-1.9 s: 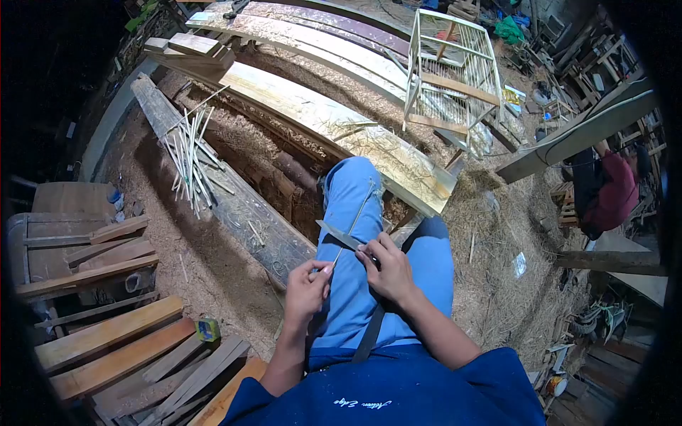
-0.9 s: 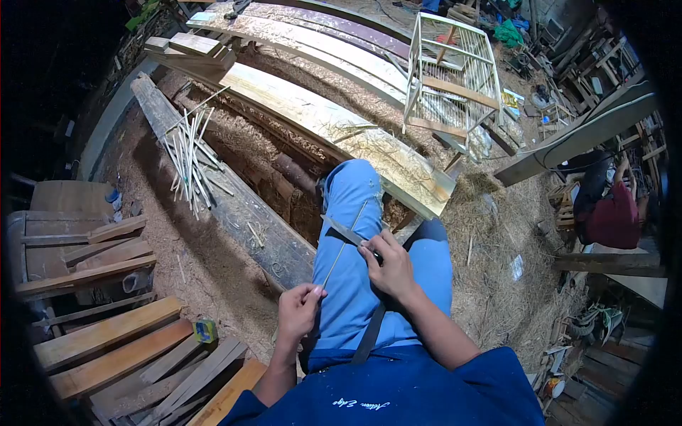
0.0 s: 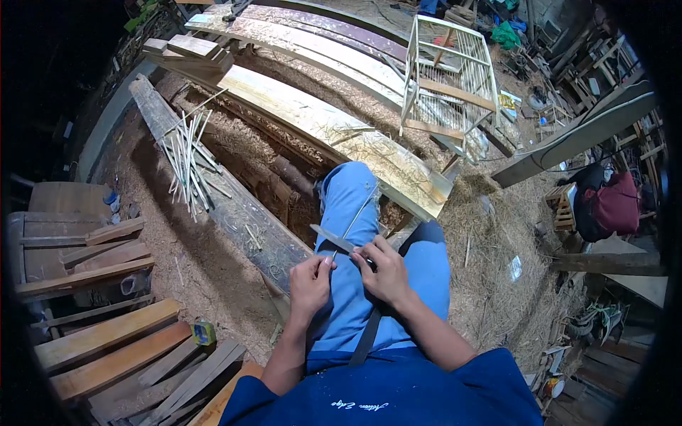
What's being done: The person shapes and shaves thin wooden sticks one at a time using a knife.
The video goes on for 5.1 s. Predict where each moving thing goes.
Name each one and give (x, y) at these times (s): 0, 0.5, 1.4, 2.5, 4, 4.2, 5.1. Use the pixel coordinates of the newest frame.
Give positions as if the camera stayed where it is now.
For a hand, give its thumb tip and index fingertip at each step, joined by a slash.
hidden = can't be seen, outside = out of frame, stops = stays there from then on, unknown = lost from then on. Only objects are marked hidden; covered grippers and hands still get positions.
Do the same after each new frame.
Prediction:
steel knife with dark handle: (344, 245) (354, 221) (348, 233) (343, 231) (340, 238) (336, 257) (336, 250)
thin wooden stick: (354, 220) (328, 265) (331, 262) (321, 272) (321, 263) (340, 225) (339, 238)
left hand: (328, 257)/(331, 265) (306, 307)/(310, 313) (307, 308)/(311, 315) (305, 313)/(308, 317) (308, 304)/(308, 309) (323, 270)/(323, 277) (318, 281)/(323, 287)
right hand: (356, 256)/(361, 254) (362, 232)/(367, 231) (355, 244)/(362, 242) (351, 243)/(358, 242) (351, 247)/(358, 244) (347, 268)/(354, 263) (347, 259)/(354, 256)

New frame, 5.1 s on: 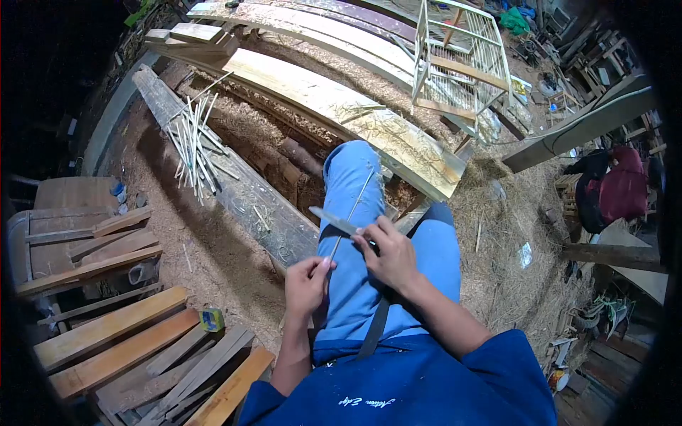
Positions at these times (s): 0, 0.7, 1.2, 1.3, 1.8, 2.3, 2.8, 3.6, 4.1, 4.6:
steel knife with dark handle: (347, 228) (366, 197) (385, 206) (392, 205) (361, 227) (350, 233) (365, 223) (369, 215) (361, 218) (349, 234)
thin wooden stick: (351, 216) (337, 251) (365, 203) (362, 208) (358, 201) (358, 208) (359, 206) (357, 209) (354, 202) (356, 199)
left hand: (329, 262)/(334, 268) (310, 299)/(316, 305) (339, 248)/(345, 258) (338, 250)/(345, 259) (335, 246)/(342, 257) (338, 250)/(341, 261) (337, 253)/(340, 263) (335, 255)/(340, 265) (335, 248)/(342, 254) (338, 244)/(344, 252)
right hand: (359, 238)/(367, 235) (372, 207)/(380, 207) (392, 215)/(395, 216) (396, 214)/(399, 214) (372, 237)/(377, 234) (363, 245)/(369, 242) (375, 232)/(381, 229) (380, 221)/(386, 220) (371, 229)/(375, 224) (359, 244)/(366, 242)

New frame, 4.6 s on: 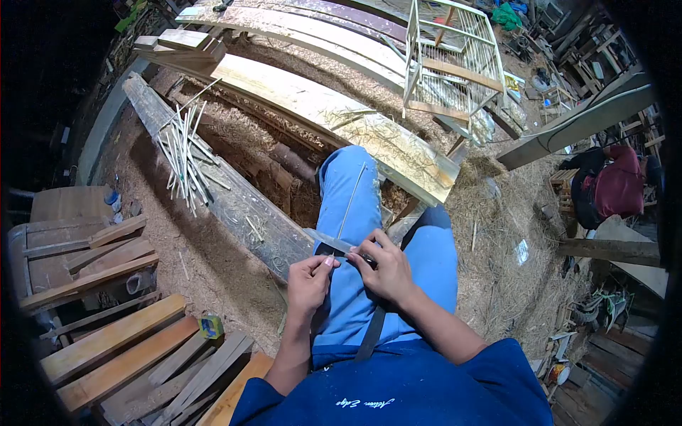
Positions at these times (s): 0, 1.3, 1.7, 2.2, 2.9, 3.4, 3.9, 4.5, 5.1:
steel knife with dark handle: (341, 246) (347, 232) (351, 234) (350, 216) (352, 208) (338, 229) (359, 204) (343, 233) (343, 221)
thin wooden stick: (347, 210) (344, 207) (347, 220) (331, 242) (338, 241) (337, 218) (334, 240) (339, 210) (331, 249)
left hand: (331, 256)/(338, 264) (327, 257)/(335, 258) (327, 271)/(333, 271) (315, 285)/(320, 283) (323, 283)/(331, 284) (324, 267)/(333, 271) (320, 290)/(323, 287) (335, 253)/(328, 247) (325, 290)/(327, 272)
right hand: (351, 257)/(359, 253) (359, 243)/(363, 239) (361, 245)/(367, 244) (360, 227)/(365, 226) (360, 218)/(365, 216) (348, 238)/(353, 235) (367, 213)/(372, 212) (357, 246)/(347, 229) (359, 236)/(345, 214)

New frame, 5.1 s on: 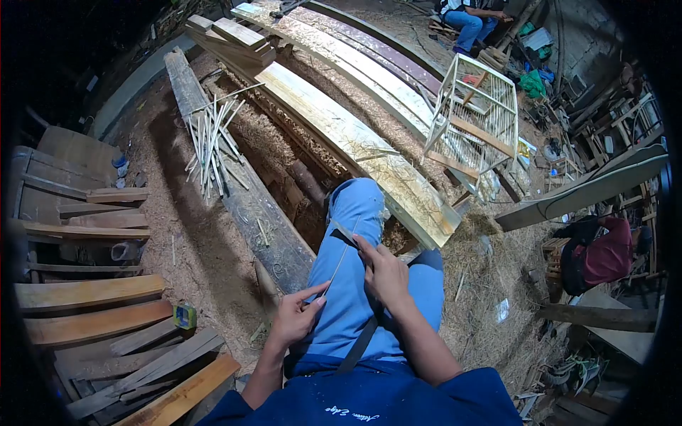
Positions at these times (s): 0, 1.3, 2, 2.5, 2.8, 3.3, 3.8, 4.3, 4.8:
steel knife with dark handle: (354, 243) (354, 251) (366, 242) (357, 246) (370, 234) (360, 243) (359, 241) (371, 236) (381, 223)
thin wooden stick: (338, 265) (335, 256) (348, 258) (349, 251) (348, 258) (345, 249) (343, 260) (352, 257) (353, 254)
left hand: (324, 301)/(328, 285) (329, 284)/(319, 283) (339, 279)/(330, 282) (340, 267)/(340, 263) (335, 283)/(335, 278) (342, 260)/(342, 250) (336, 275)/(336, 264) (342, 276)/(344, 261) (340, 277)/(344, 270)
right hand: (365, 259)/(357, 237) (367, 270)/(357, 247) (374, 258)/(367, 237) (363, 262)/(359, 243) (372, 245)/(371, 228) (364, 255)/(361, 237) (362, 253)/(360, 235) (370, 246)/(369, 230) (369, 233)/(366, 240)

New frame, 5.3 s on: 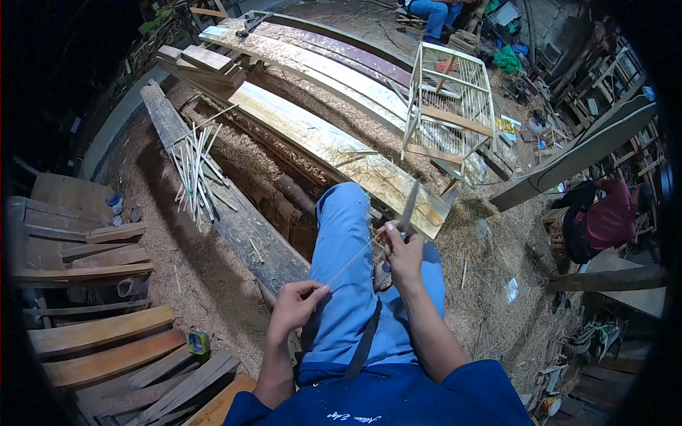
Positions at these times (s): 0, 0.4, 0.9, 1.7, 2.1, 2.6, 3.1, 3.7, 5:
steel knife with dark handle: (405, 222) (417, 231) (401, 236) (383, 230) (363, 221) (349, 239) (339, 256) (351, 242) (349, 249)
thin wooden stick: (353, 259) (349, 247) (330, 234) (348, 235) (346, 239) (333, 258) (327, 266) (330, 285) (334, 286)
left hand: (326, 289)/(329, 288) (295, 260)/(297, 263) (269, 225)/(274, 217) (327, 230)/(330, 221) (341, 243)/(342, 239) (328, 263)/(328, 259) (330, 264)/(329, 265) (334, 280)/(334, 274) (334, 274)/(340, 266)
right hand: (389, 224)/(387, 227) (401, 227)/(402, 227) (385, 238)/(383, 239) (384, 234)/(371, 237) (349, 229)/(348, 234) (356, 257)/(352, 237) (348, 267)/(344, 252) (356, 254)/(353, 241) (358, 261)/(348, 244)

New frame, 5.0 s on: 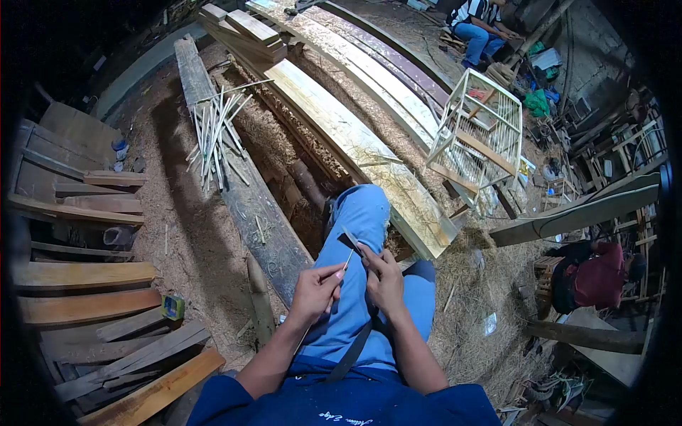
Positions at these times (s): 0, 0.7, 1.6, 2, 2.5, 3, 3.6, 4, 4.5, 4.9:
thin wooden stick: (338, 283) (337, 266) (331, 281) (332, 267) (326, 285) (330, 283) (328, 280) (331, 275) (331, 282) (329, 275)
left hand: (342, 271)/(348, 265) (349, 255)/(349, 249) (337, 278)/(340, 270) (345, 256)/(346, 250) (339, 270)/(341, 262) (343, 267)/(346, 258) stops
right hand: (367, 264)/(361, 245) (371, 271)/(368, 249) (377, 278)/(364, 251) (374, 278)/(362, 254) (370, 269)/(364, 248) (374, 268)/(368, 246) (370, 269)/(364, 247) (367, 266)/(361, 247) (372, 259)/(368, 242) (365, 263)/(361, 246)

